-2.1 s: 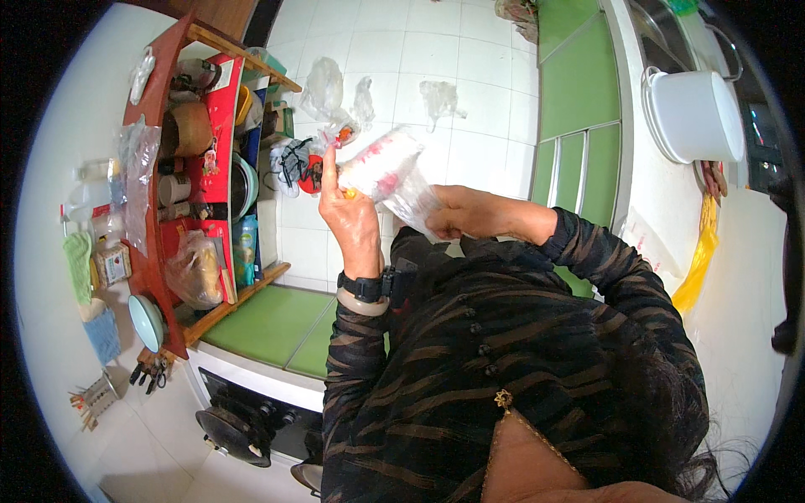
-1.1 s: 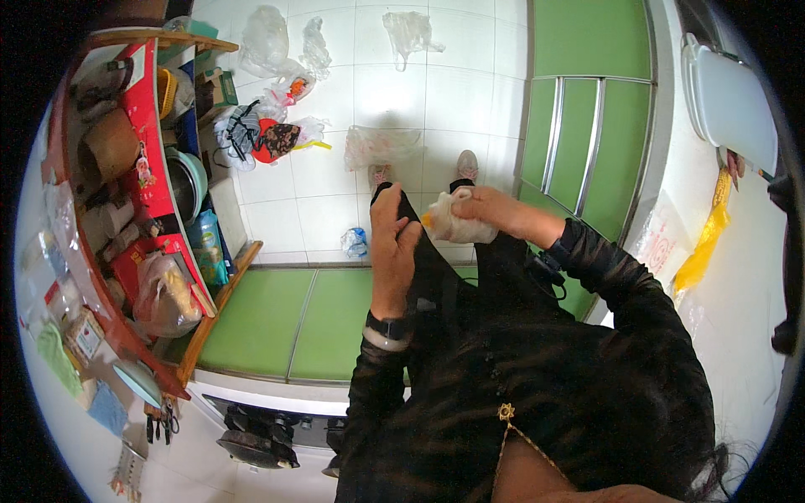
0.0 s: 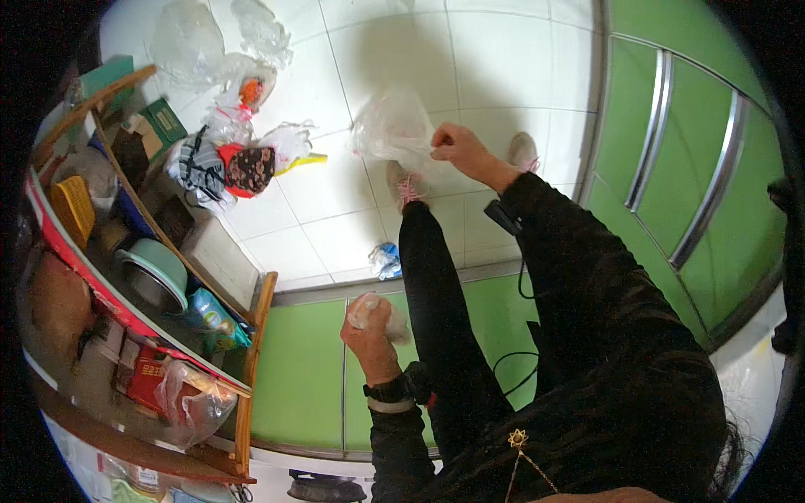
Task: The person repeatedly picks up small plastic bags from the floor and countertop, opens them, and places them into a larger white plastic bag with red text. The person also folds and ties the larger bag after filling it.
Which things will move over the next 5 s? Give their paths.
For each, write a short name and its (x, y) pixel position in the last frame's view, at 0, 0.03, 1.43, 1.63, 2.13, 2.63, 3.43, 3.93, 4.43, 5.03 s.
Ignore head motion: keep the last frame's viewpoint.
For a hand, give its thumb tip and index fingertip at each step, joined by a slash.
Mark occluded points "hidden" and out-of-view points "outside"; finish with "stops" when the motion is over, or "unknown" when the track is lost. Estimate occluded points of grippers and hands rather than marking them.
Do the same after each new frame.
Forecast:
small rolled plastic bag bundle with orange end: (381, 316) (382, 316) outside outside hidden hidden hidden hidden hidden hidden
clear bag with red smiley and Chinese text: (394, 126) (409, 129) hidden hidden hidden hidden hidden hidden outside hidden

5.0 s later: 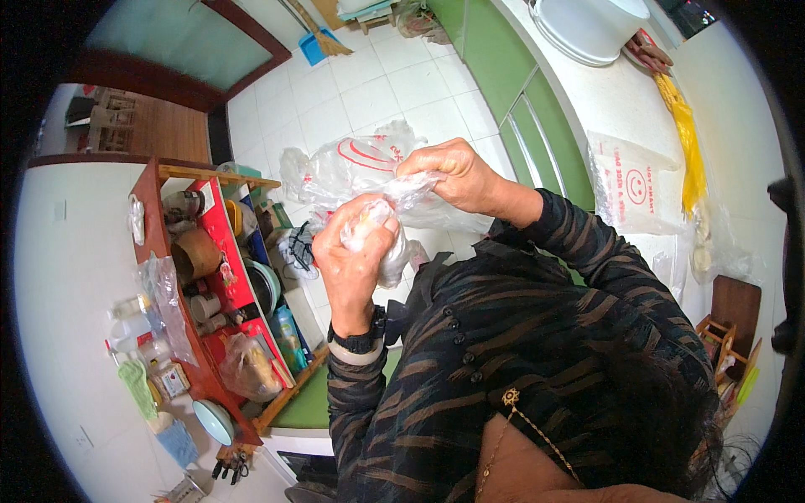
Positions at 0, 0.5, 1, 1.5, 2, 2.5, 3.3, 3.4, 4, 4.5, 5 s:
small rolled plastic bag bundle with orange end: (377, 236) (392, 237) (327, 252) (421, 199) (519, 160) (598, 150) (550, 138) (562, 132) (574, 145) (557, 138) (552, 136)
clear bag with red smiley and Chinese text: (371, 170) (368, 167) (374, 143) (502, 138) (570, 128) (651, 155) (612, 175) (623, 169) (633, 184) (642, 194) (653, 170)
clear bag with red smiley and English text: (635, 187) (635, 187) (635, 187) (651, 192) (670, 211) (687, 288) stops
left hand: (390, 226)/(380, 202) (391, 208)/(382, 199) (305, 233)/(287, 215) (409, 173)/(399, 149) (515, 150)/(526, 130) (607, 157)/(615, 147) (573, 133)/(573, 112) (588, 127)/(587, 106) (594, 150)/(600, 141) (572, 142)/(583, 138) (576, 124)/(571, 117)
right hand: (413, 184)/(401, 180) (415, 181)/(409, 168) (488, 138)/(493, 120) (625, 200)/(642, 217) (673, 244)/(684, 225) (685, 226)/(692, 217) (673, 186)/(690, 168) (667, 175)/(684, 159) (684, 165)/(677, 161) (704, 182)/(700, 183) (651, 167)/(660, 146)

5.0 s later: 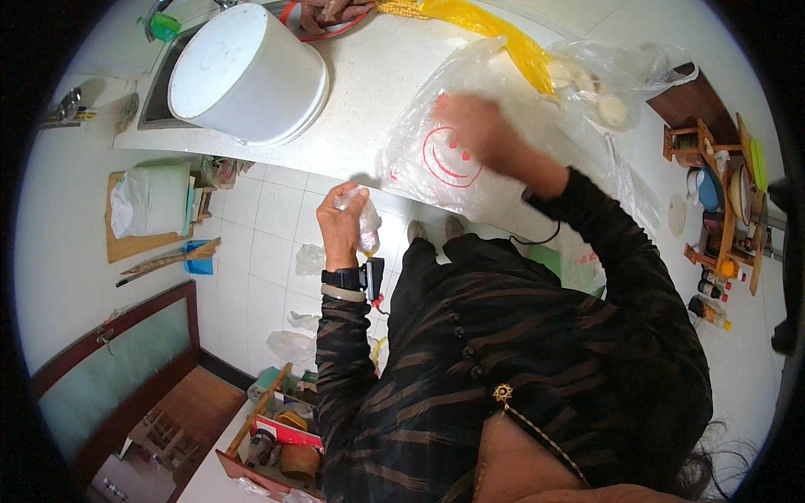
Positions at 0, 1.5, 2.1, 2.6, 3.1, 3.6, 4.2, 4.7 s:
small rolled plastic bag bundle with orange end: (365, 220) (332, 134) stops
clear bag with red smiley and Chinese text: (453, 138) (476, 115) (472, 113) (473, 110) (456, 120) (452, 122) (445, 130) (440, 147)
left hand: (364, 193)/(358, 188) (406, 168)/(400, 143) (401, 157)/(394, 140) (412, 166)/(399, 164) (385, 164)/(376, 157) (382, 175)/(379, 160) (376, 192)/(377, 177) (352, 187)/(356, 173)
right hand: (450, 135)/(434, 112) (438, 141)/(438, 145) (432, 144)/(432, 143) (425, 146)/(416, 141) (454, 159)/(448, 128) (455, 101)/(456, 75) (450, 70)/(429, 63) (456, 63)/(444, 60)

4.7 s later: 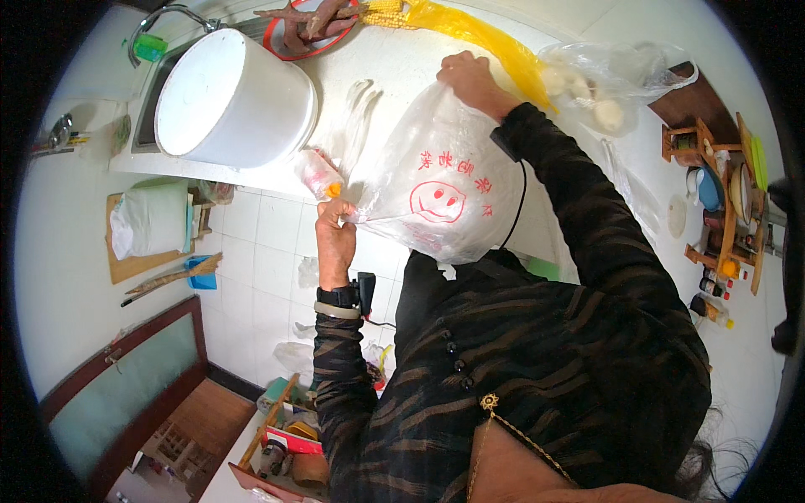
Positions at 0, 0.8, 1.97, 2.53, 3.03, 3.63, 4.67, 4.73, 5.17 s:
clear bag with red smiley and Chinese text: (440, 176) (438, 135) (469, 113) (468, 116) (471, 126) (476, 132) (476, 138) (478, 137) (496, 140)
left hand: (348, 226)/(351, 213) (337, 155)/(316, 136) (369, 195)/(362, 179) (397, 178)/(397, 162) (407, 179)/(415, 173) (421, 191)/(419, 189) (414, 193)/(409, 174) (412, 192)/(410, 175) (388, 191)/(386, 181)
right hand: (453, 79)/(440, 75) (537, 76)/(538, 52) (543, 132)/(546, 145) (504, 159)/(497, 128) (442, 163)/(439, 161) (442, 174)/(436, 170) (438, 180)/(437, 176) (440, 181)/(438, 178) (461, 167)/(457, 164)

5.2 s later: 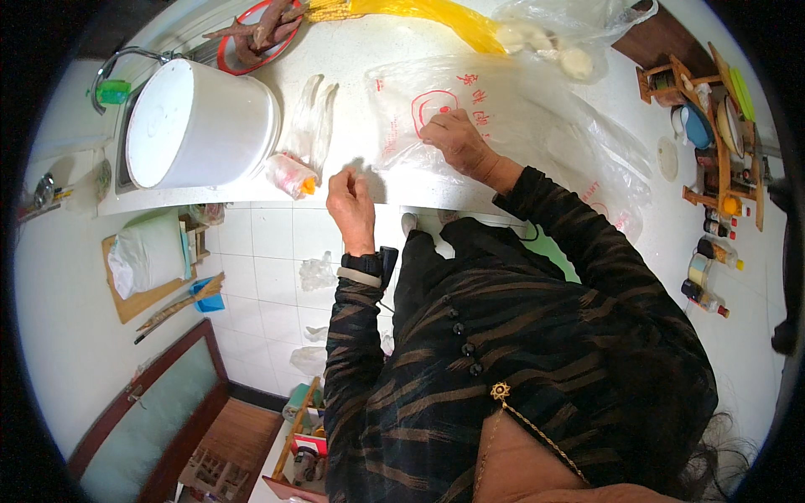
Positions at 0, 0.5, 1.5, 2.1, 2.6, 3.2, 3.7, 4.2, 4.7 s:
clear bag with red smiley and Chinese text: (459, 107) (458, 107) (456, 125) (459, 132) (460, 136) (461, 149) (481, 141) (475, 149) (462, 159)
left hand: (361, 179)/(358, 169) (379, 174)/(374, 162) (365, 188)/(361, 179) (362, 191)/(363, 182) (375, 189)/(370, 181) (352, 188)/(351, 174) (361, 201)/(357, 186) (388, 182)/(390, 168) (371, 225)/(386, 189)
right hand: (429, 141)/(424, 139) (430, 136)/(427, 134) (519, 147)/(526, 104) (573, 141)/(568, 133) (552, 142)/(550, 141) (558, 140)/(552, 143) (598, 145)/(582, 124) (555, 138)/(553, 146) (572, 176)/(556, 154)

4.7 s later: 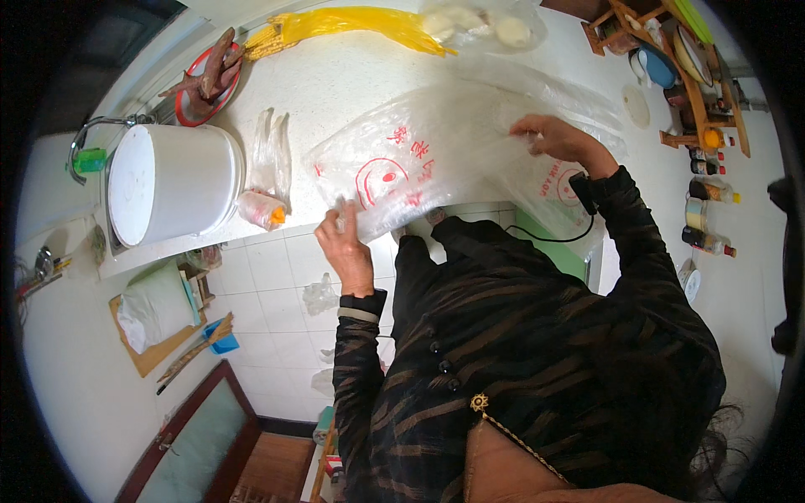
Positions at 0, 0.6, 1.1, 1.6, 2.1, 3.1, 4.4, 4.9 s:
clear bag with red smiley and Chinese text: (415, 157) (409, 156) (407, 171) (412, 173) (431, 189) (420, 158) (415, 169) (407, 171)
left hand: (345, 239)/(350, 202) (403, 216)/(389, 183) (369, 191)/(347, 166) (327, 181)/(329, 163) (346, 194)/(346, 188) (328, 170)/(322, 173) (387, 195)/(344, 161) (391, 199)/(339, 158)
right hand: (532, 146)/(511, 128) (430, 85)/(422, 82) (447, 123)/(426, 114) (473, 108)/(456, 108) (488, 112)/(489, 113) (439, 212)/(421, 207) (396, 114)/(411, 106) (387, 148)/(369, 123)

